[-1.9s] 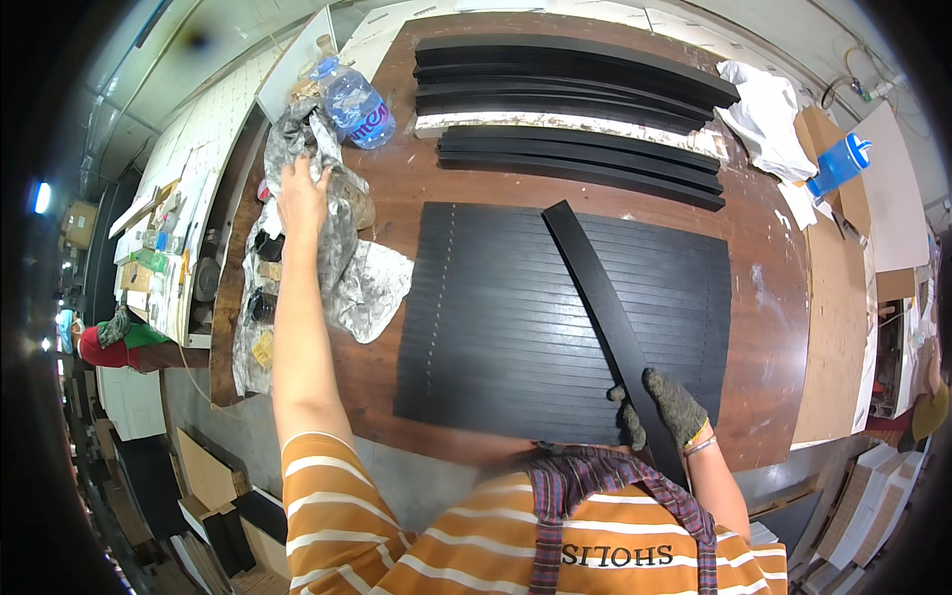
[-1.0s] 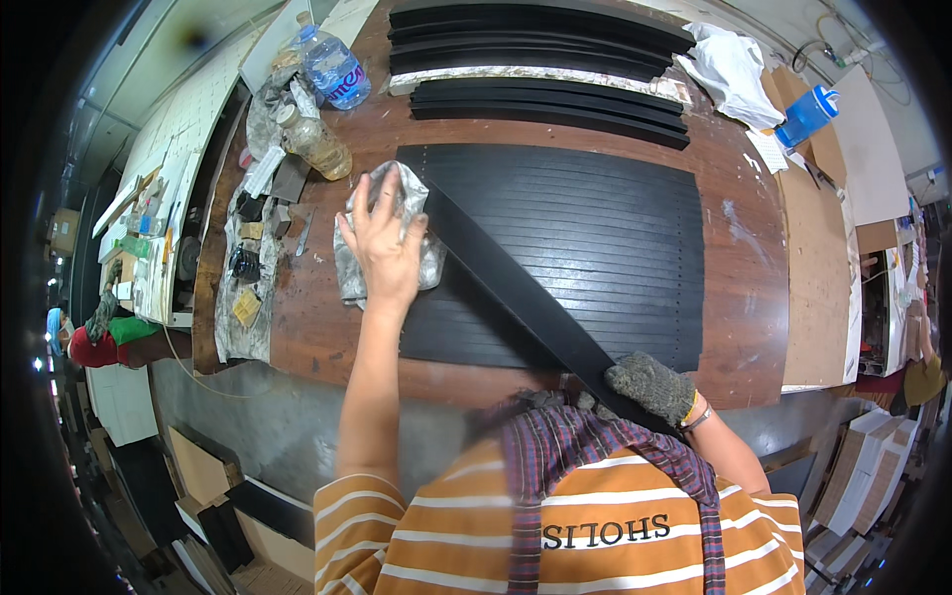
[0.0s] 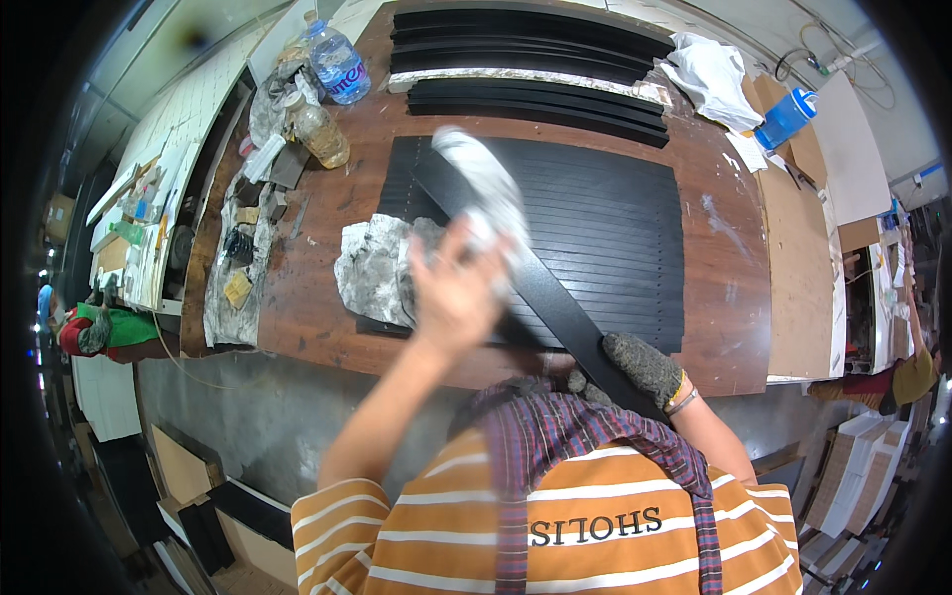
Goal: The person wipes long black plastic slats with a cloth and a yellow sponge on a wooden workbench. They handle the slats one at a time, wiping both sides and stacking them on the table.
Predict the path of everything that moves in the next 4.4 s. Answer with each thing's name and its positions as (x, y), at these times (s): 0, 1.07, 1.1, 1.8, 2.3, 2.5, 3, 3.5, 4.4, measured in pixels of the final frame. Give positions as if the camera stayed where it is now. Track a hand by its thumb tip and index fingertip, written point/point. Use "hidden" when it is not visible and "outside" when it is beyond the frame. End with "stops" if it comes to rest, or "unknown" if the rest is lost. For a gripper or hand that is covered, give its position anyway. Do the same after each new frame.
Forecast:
stained white cloth: (424, 238) (441, 222) (433, 217) (485, 262) (476, 274) (487, 281) (489, 284) (456, 282) (438, 290)
long black slat: (538, 290) (529, 301) (526, 300) (625, 222) (667, 197) (684, 175) (704, 192) (694, 240) (559, 132)
left hand: (509, 281)/(518, 251) (429, 212)/(429, 180) (425, 209)/(425, 176) (604, 225)/(602, 178) (549, 242)/(558, 210) (594, 329)/(633, 289) (613, 334)/(641, 284) (542, 300)/(550, 253) (509, 287)/(504, 267)
right hand: (608, 340)/(577, 358) (595, 392)/(582, 385) (594, 392)/(581, 384) (621, 184)/(628, 145) (707, 165)/(648, 163) (706, 176)/(648, 168) (728, 176)/(679, 167) (749, 201)/(702, 184) (571, 141)/(577, 123)

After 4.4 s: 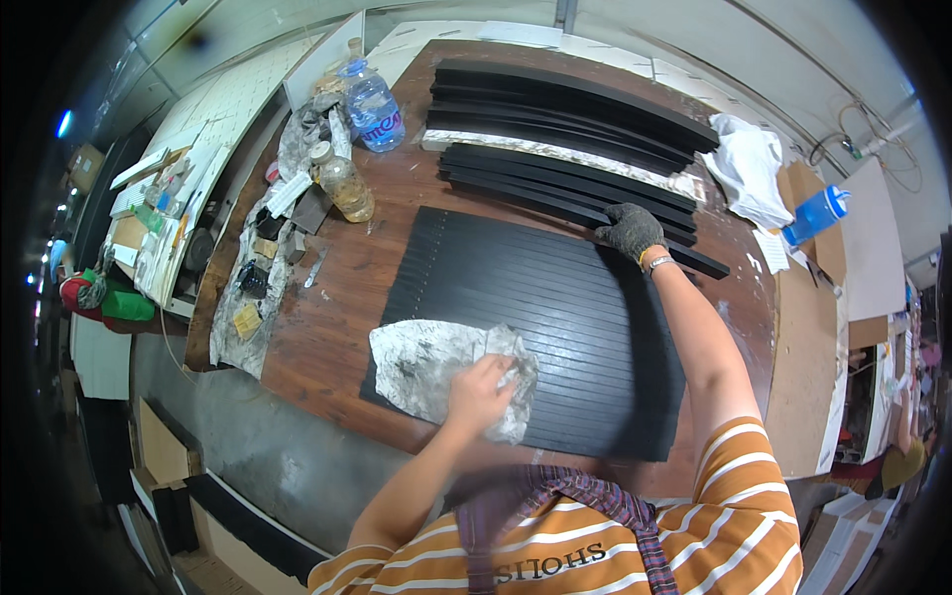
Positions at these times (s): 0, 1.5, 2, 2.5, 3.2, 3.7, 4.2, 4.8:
stained white cloth: (443, 372) (467, 365) (443, 313) (410, 290) (581, 365) (380, 255) (503, 328) (450, 254)
long black slat: hidden (536, 314) (577, 332) (553, 374) (520, 330) (543, 359) (550, 369) (549, 353)
left hand: (512, 380)/(511, 361) (595, 380)/(630, 344) (469, 314)/(464, 281) (337, 222)/(338, 213) (582, 413)/(620, 416) (385, 248)/(383, 238) (478, 312)/(483, 313) (460, 291)/(467, 276)
right hand: (598, 233)/(607, 212) (609, 382)/(626, 345) (615, 437)/(641, 404) (614, 467)/(636, 442) (590, 465)/(609, 445) (590, 493)/(615, 468) (596, 497)/(623, 480) (589, 505)/(614, 475)

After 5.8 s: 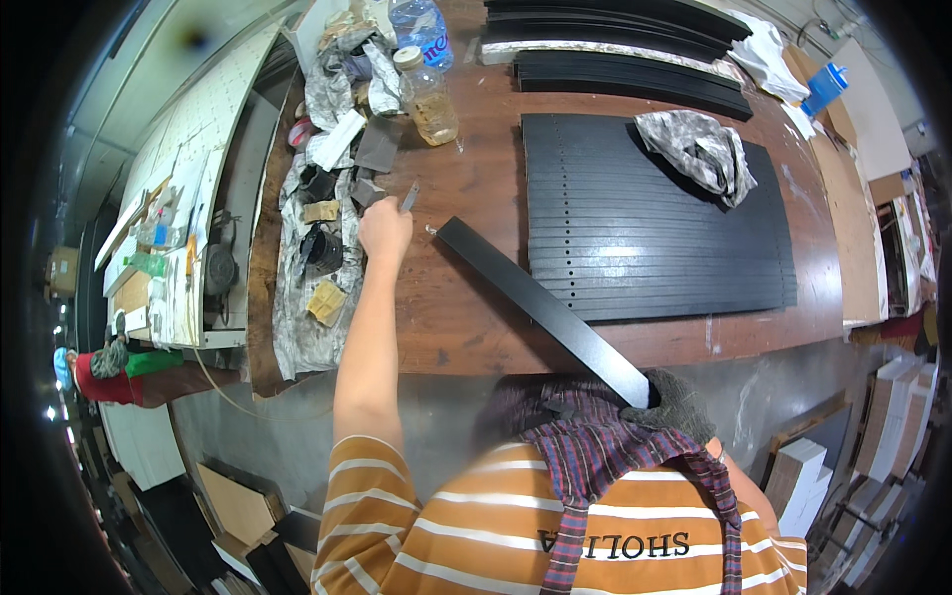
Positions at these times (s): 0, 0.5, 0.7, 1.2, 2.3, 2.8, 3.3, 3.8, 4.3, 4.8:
long black slat: (547, 309) (537, 326) (547, 340) (553, 339) (547, 344) (540, 316) (547, 292) (525, 271) (542, 295) (552, 292)
small metal blade: (409, 198) (401, 246) (413, 245) (440, 264) (474, 278) (486, 284) (608, 419) (453, 296) stops
yellow sponge: (327, 303) (327, 303) (327, 303) (327, 303) (327, 303) (327, 303) (327, 303) (327, 303) (447, 286) (401, 169)
left hand: (399, 213)/(394, 210) (405, 250)/(395, 239) (405, 250)/(399, 243) (444, 273)/(442, 267) (475, 281)/(464, 281) (501, 277)/(491, 283) (588, 402)/(577, 409) (386, 307)/(379, 294) (435, 313)/(453, 281) (391, 187)/(405, 161)
right hand: (618, 418)/(639, 376) (619, 437)/(625, 401) (651, 459)/(647, 448) (667, 463)/(664, 443) (650, 462)/(653, 436) (630, 401)/(626, 385) (629, 379)/(624, 349) (622, 371)/(618, 353) (642, 409)/(644, 386) (663, 416)/(661, 393)

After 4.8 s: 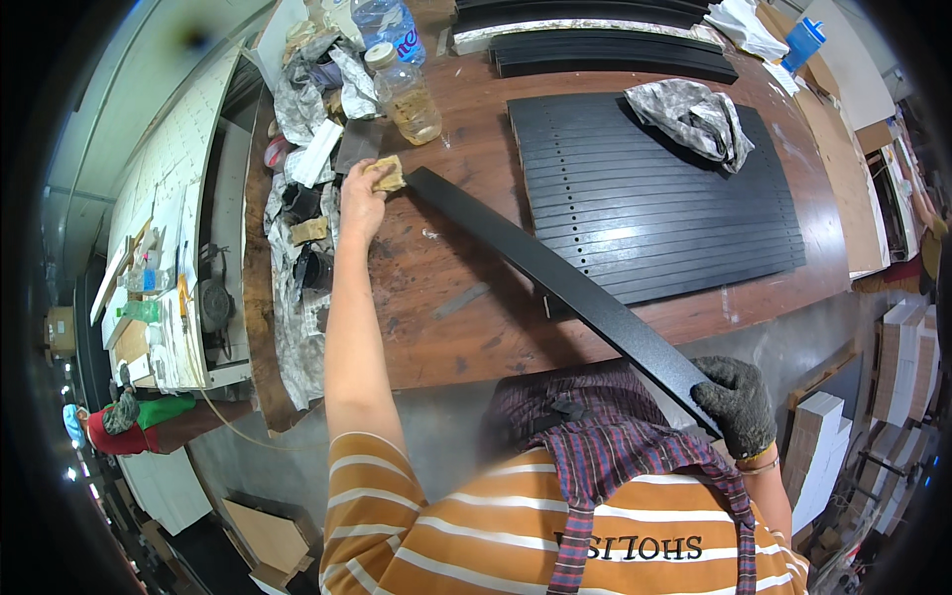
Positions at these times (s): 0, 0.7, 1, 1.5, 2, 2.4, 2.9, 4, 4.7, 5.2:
stained white cloth: (690, 120) (690, 120) (690, 120) (690, 120) (690, 120) (690, 120) (664, 119) (620, 128) (748, 123) (762, 239)
long black slat: (565, 283) (578, 250) (585, 242) (562, 267) (535, 281) (708, 205) (769, 202) (708, 187) (692, 62) (845, 152)
yellow sponge: (387, 174) (613, 312) (694, 356) (337, 319) (331, 326) stops
left hand: (378, 195)/(390, 165) (608, 339)/(640, 302) (666, 383)/(701, 357) (353, 333)/(328, 307) (494, 268)/(507, 261) (660, 175)/(653, 147) (690, 134)/(674, 105) (634, 128)/(614, 110) (747, 114)/(739, 106) (776, 241)/(770, 230)
right hand: (695, 396)/(689, 372) (714, 341)/(702, 317) (702, 299)/(685, 282) (670, 333)/(648, 317) (643, 414)/(652, 373) (709, 405)/(738, 375) (767, 349)/(782, 328) (775, 334)/(779, 309) (725, 269)/(744, 241) (836, 147)/(817, 137)

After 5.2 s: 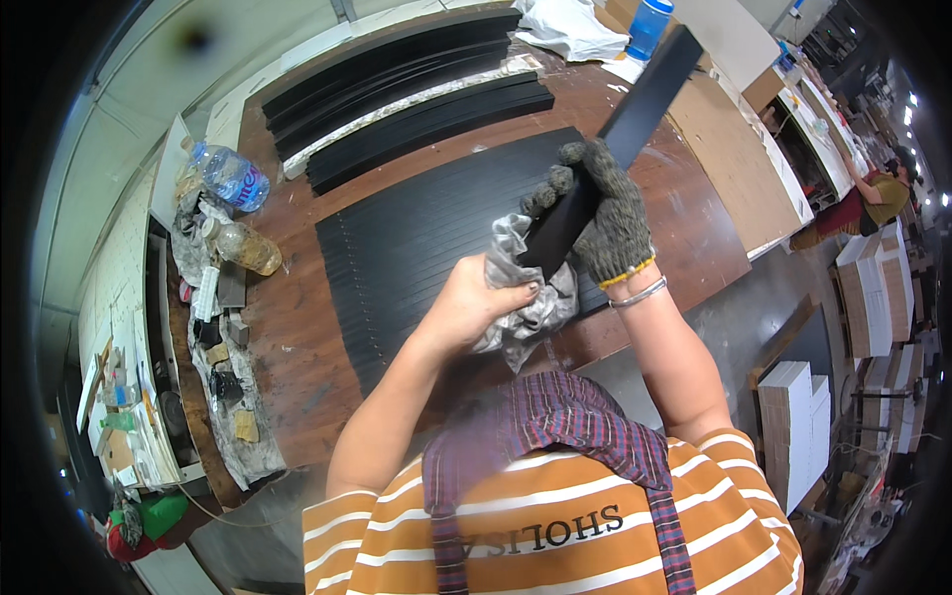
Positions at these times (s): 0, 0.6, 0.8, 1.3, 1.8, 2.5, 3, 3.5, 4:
stained white cloth: (524, 295) (400, 273) (560, 221) (517, 308) (453, 266) (304, 269) (391, 307) (393, 313) (353, 369)
long black slat: (613, 149) (606, 233) (625, 175) (634, 201) (605, 210) (491, 286) (441, 159) (432, 152) hidden
left hand: (539, 292)/(537, 279) (400, 262)/(401, 241) (591, 249)/(591, 238) (512, 343)/(505, 308) (467, 302)/(445, 264) (322, 267)/(310, 254) (402, 320)/(384, 303) (403, 327)/(383, 310) (361, 376)/(337, 362)
right hand: (595, 149)/(565, 152) (720, 133)/(684, 137) (650, 135)/(615, 146) (654, 143)/(641, 146) (590, 247)/(583, 213) (569, 333)/(571, 287) (486, 167)/(485, 149) (467, 143)/(468, 134) (484, 145)/(492, 143)

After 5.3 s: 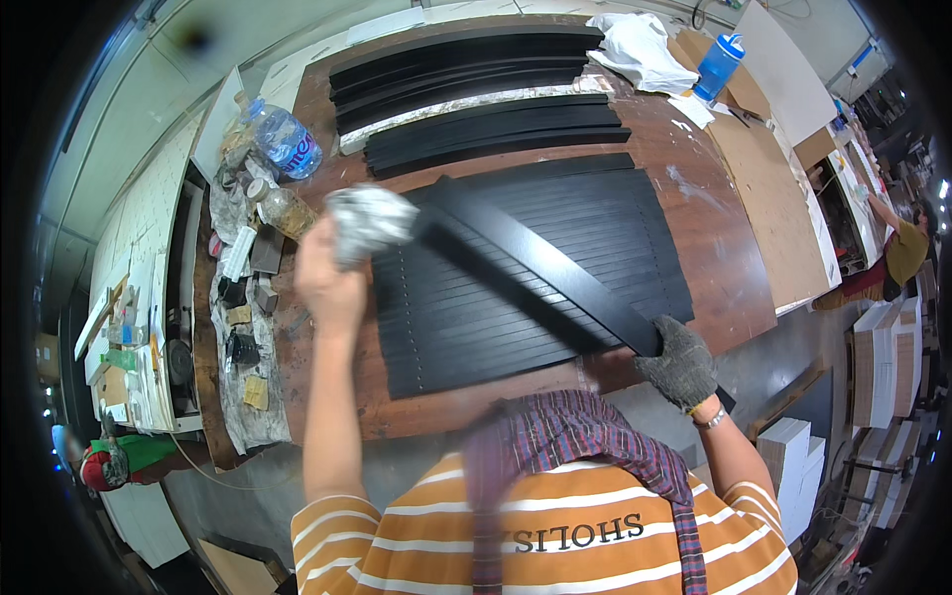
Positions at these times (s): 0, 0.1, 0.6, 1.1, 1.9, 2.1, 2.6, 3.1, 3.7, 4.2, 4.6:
stained white cloth: (367, 223) (487, 254) (398, 223) (584, 220) (397, 341) (535, 220) (503, 362) (474, 335) (521, 346) (434, 293) (435, 298)
long black slat: (573, 283) (571, 301) (548, 238) (617, 161) (650, 254) (599, 263) (665, 252) (691, 221) (694, 225) (639, 239) (587, 254)
left hand: (365, 252)/(355, 213) (482, 294)/(499, 253) (412, 242)/(397, 211) (577, 261)/(575, 222) (399, 349)/(402, 330) (544, 265)/(541, 247) (493, 389)/(503, 360) (451, 343)/(454, 324) (500, 334)/(507, 326) (486, 333)/(467, 299) (349, 337)/(341, 327)
right hand: (630, 354)/(642, 323) (615, 354)/(631, 322) (623, 357)/(641, 322) (682, 204)/(669, 189) (806, 161)/(776, 157) (716, 144)/(678, 145) (775, 172)/(743, 159) (711, 188)/(699, 170) (721, 214)/(681, 157) (691, 201)/(651, 150) (596, 195)/(563, 201)

